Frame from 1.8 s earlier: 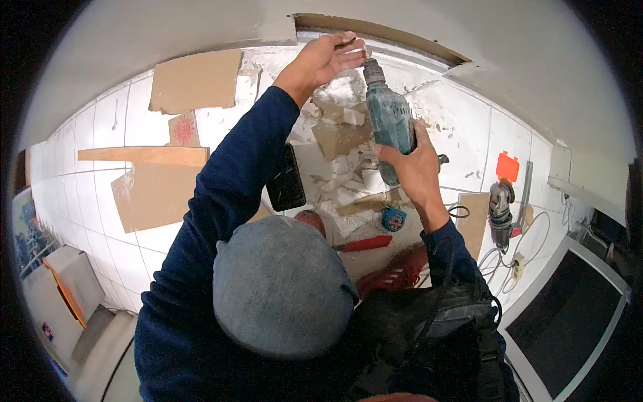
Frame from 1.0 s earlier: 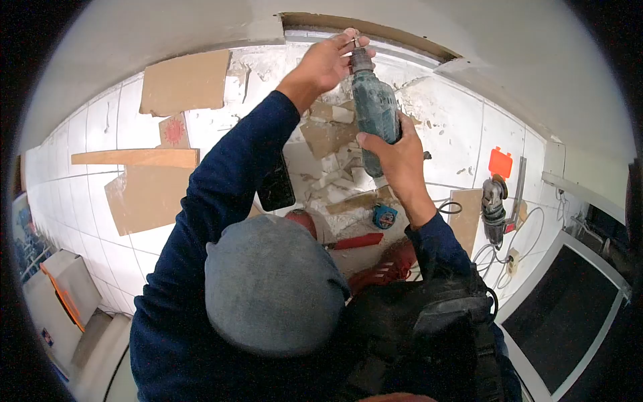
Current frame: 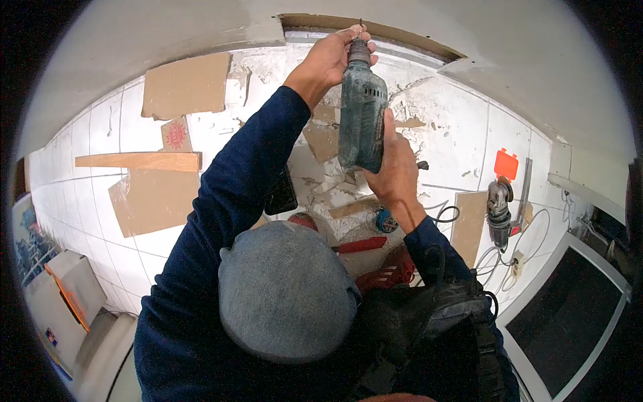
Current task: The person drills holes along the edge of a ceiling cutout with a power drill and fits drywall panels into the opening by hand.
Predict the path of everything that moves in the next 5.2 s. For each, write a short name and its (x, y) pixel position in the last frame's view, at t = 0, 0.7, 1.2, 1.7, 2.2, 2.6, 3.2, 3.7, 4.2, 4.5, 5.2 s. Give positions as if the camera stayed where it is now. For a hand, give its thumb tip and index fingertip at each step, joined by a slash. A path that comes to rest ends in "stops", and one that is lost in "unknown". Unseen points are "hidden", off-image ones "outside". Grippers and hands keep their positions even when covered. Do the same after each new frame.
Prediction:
left hand: (354, 28)/(362, 34) (350, 25)/(362, 31) (361, 72)/(371, 93) (314, 5)/outside (308, 5)/(329, 2) stops
right hand: (365, 164)/(391, 108) (368, 161)/(390, 107) (369, 155)/(385, 102) (373, 155)/(389, 99) (372, 149)/(390, 101) (371, 149)/(391, 99) (373, 145)/(390, 99) (374, 146)/(392, 97) stops

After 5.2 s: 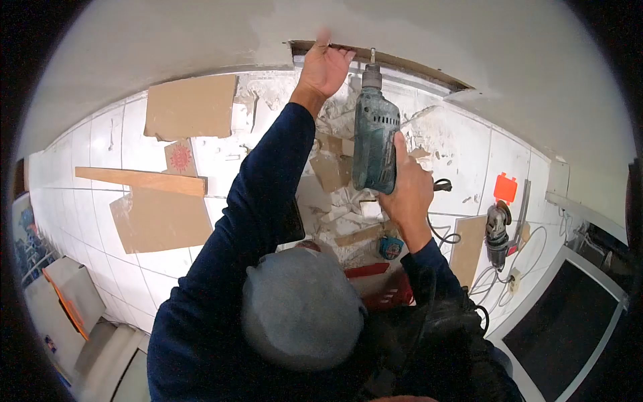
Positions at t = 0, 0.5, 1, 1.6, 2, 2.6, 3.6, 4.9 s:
teal corded power drill: (376, 135) (377, 134) (373, 133) (372, 135) (372, 134) (372, 134) (376, 178) (379, 237)
left hand: (320, 28)/(340, 20) (321, 29)/(339, 21) (361, 66)/(385, 81) (377, 70)/(377, 80) (369, 62)/(379, 80) (374, 66)/(385, 84) (371, 56)/(372, 57) (347, 137)/(332, 132)
right hand: (382, 180)/(401, 131) (381, 181)/(403, 132) (376, 183)/(400, 132) (376, 182)/(398, 129) (378, 183)/(398, 129) (379, 181)/(398, 130) (398, 216)/(393, 182) (436, 161)/(430, 151)

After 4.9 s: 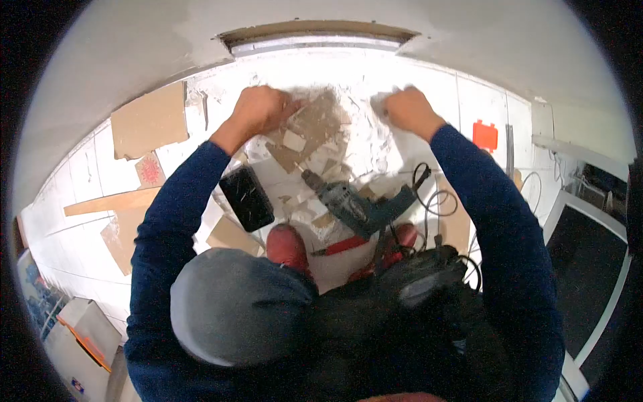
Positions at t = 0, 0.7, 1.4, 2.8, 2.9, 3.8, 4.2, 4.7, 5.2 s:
long drywall panel, white face and brown back: hidden hidden hidden hidden hidden hidden (459, 116) (363, 102) (330, 61)
left hand: (293, 111)/(278, 110) (258, 90)/(248, 87) (258, 80)/(255, 76) (214, 98)/(210, 97) (185, 113)/(181, 109) (282, 205)/(287, 189) (314, 89)/(349, 118) (254, 113)/(258, 90) (231, 81)/(212, 86)
right hand: (395, 116)/(388, 108) (332, 74)/(326, 67) (306, 76)/(296, 73) (465, 123)/(466, 118) (504, 130)/(505, 128) (478, 235)/(483, 223) (533, 169)/(522, 122) (483, 91)/(506, 61) (435, 79)/(440, 69)

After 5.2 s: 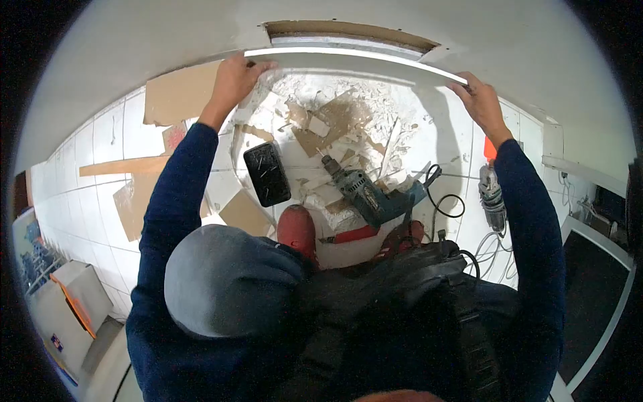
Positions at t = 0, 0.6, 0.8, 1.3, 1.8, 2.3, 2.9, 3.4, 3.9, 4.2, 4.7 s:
long drywall panel, white face and brown back: (360, 58) (353, 44) (353, 44) (350, 37) (350, 36) (354, 38) (363, 37) (355, 37) (358, 39) (351, 36) (358, 39)
left hand: (271, 63)/(253, 66) (275, 41)/(263, 34) (273, 42)/(263, 34) (278, 38)/(264, 45) (278, 33)/(268, 52) (297, 34)/(288, 51) (307, 20)/(296, 37) (327, 24)/(316, 40) (315, 35)/(298, 45) (284, 26)/(288, 28) (304, 30)/(303, 35)
right hand: (450, 84)/(455, 76) (429, 60)/(438, 57) (428, 61)/(436, 59) (428, 52)/(437, 57) (428, 48)/(430, 56) (426, 50)/(427, 55) (426, 46)/(425, 50) (392, 33)/(394, 44) (392, 32)/(398, 39) (429, 48)/(426, 52) (428, 48)/(428, 54)

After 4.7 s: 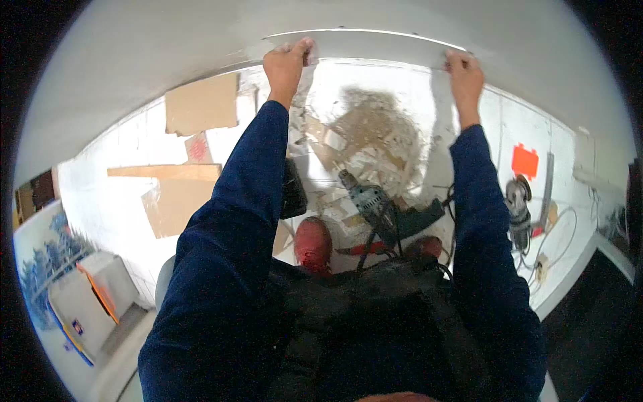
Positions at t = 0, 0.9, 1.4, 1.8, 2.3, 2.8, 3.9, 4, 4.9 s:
long drywall panel, white face and brown back: (372, 45) (387, 44) (378, 45) (386, 42) (381, 42) (375, 42) (372, 44) stops
left hand: (312, 39)/(312, 44) (375, 31)/(375, 45) (421, 45)/(413, 49) (436, 45)/(424, 49) (429, 43)/(421, 51) (448, 50)/(439, 58) (444, 45)/(425, 57) (448, 49)/(425, 56) (295, 62)/(291, 56)
right hand: (450, 52)/(450, 59) (469, 55)/(463, 56) (460, 77)/(459, 74) (428, 54)/(438, 59) (467, 59)/(475, 57) (463, 50)/(460, 52) (467, 53)/(465, 56) (465, 53)/(466, 56) (456, 64)/(456, 61)

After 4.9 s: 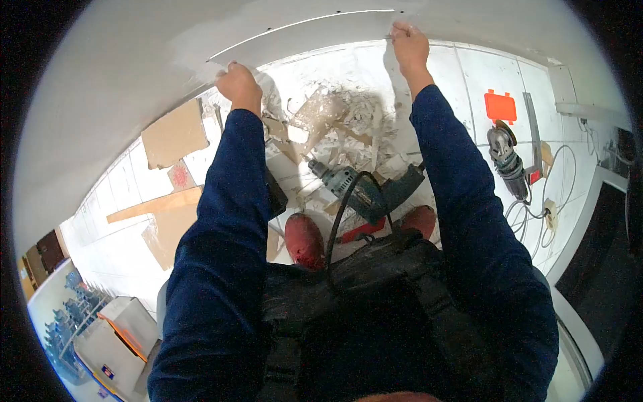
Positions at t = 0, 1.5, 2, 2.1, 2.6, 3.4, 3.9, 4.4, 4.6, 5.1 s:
long drywall panel, white face and brown back: (305, 37) (313, 40) (305, 43) (311, 47) (312, 72) (307, 73) (308, 73) (316, 71) stops
left hand: (243, 73)/(238, 69) (236, 55)/(221, 59) (227, 61)/(225, 70) (225, 67)/(225, 73) (260, 97)/(259, 96) (247, 97)/(251, 94) (250, 95)/(253, 94) (253, 109)/(255, 112) (216, 109)/(212, 110) (188, 143)/(192, 138)
right hand: (394, 28)/(394, 26) (282, 46)/(273, 29) (373, 43)/(394, 31) (411, 33)/(416, 30) (397, 15)/(389, 6) (385, 13)/(383, 11) (385, 13)/(380, 12) (366, 45)/(372, 45) (347, 100)/(350, 95) (544, 117)/(545, 115)

